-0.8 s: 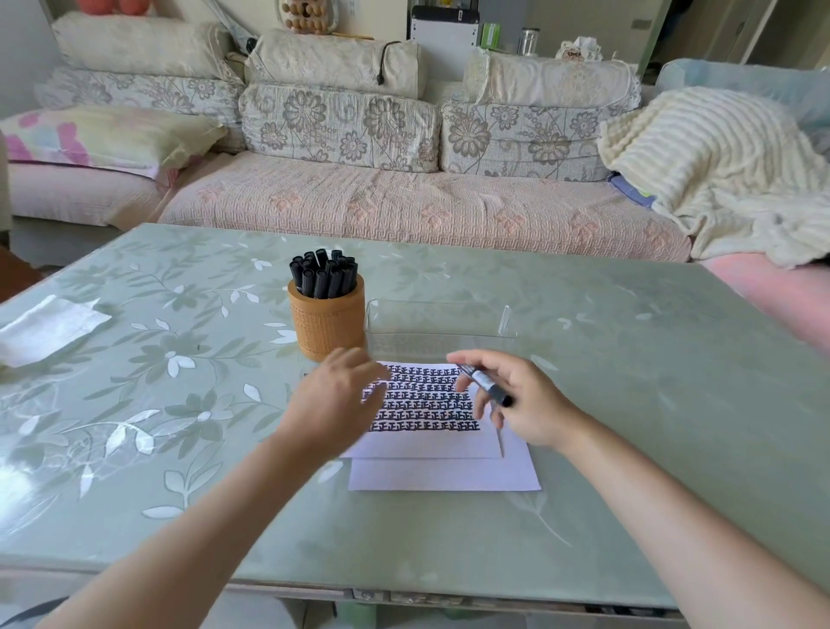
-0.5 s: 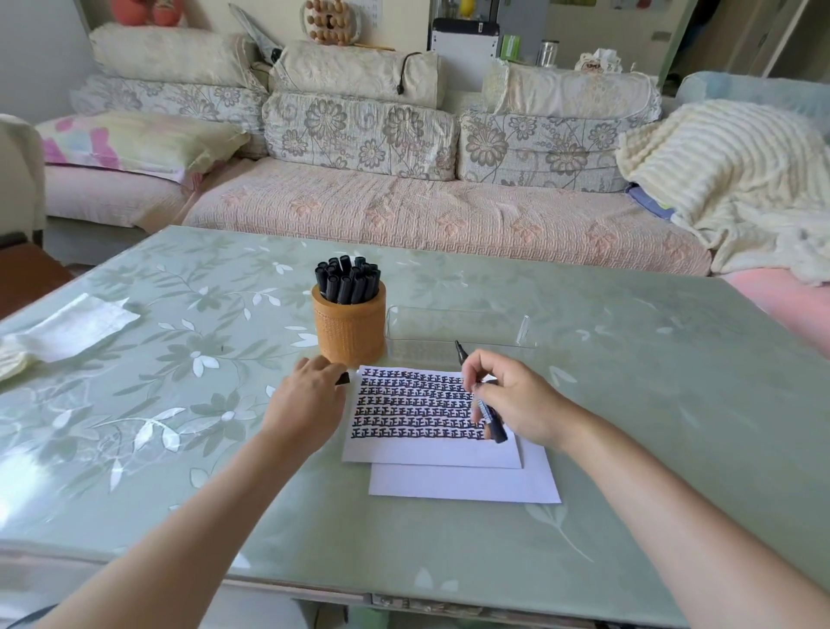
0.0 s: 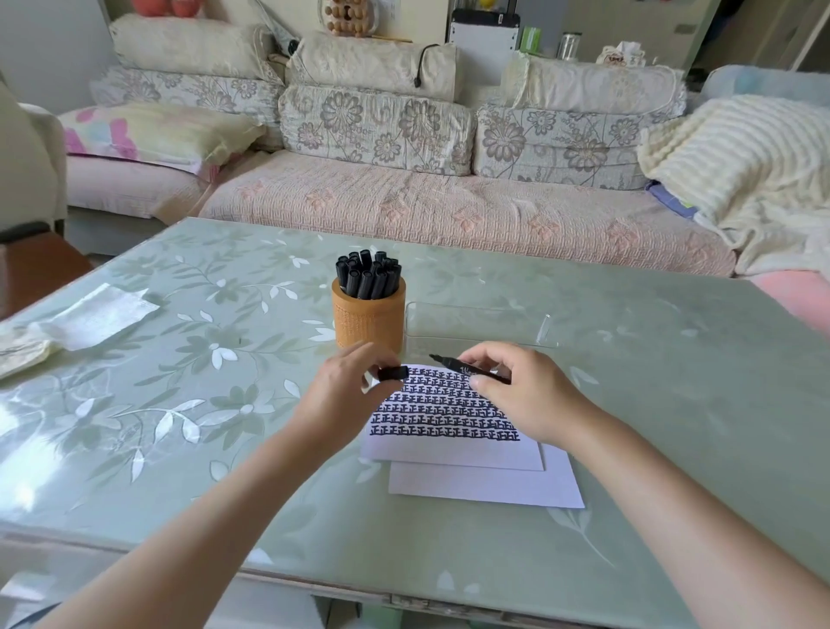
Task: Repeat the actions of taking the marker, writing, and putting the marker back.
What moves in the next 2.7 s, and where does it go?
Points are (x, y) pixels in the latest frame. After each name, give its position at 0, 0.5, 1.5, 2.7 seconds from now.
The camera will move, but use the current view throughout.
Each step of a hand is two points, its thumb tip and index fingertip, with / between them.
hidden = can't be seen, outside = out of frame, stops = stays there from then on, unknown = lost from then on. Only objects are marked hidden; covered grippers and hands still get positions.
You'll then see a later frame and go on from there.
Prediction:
black marker: (472, 371) (457, 378) (436, 359) (391, 259)
black marker cap: (392, 374) (405, 379) (398, 357) hidden
left hand: (395, 383)/(398, 370) (409, 387)/(413, 378) (413, 356)/(413, 356) (384, 271)/(369, 235)
right hand: (473, 378)/(459, 367) (465, 380)/(448, 371) (433, 362)/(419, 350) (391, 274)/(387, 231)

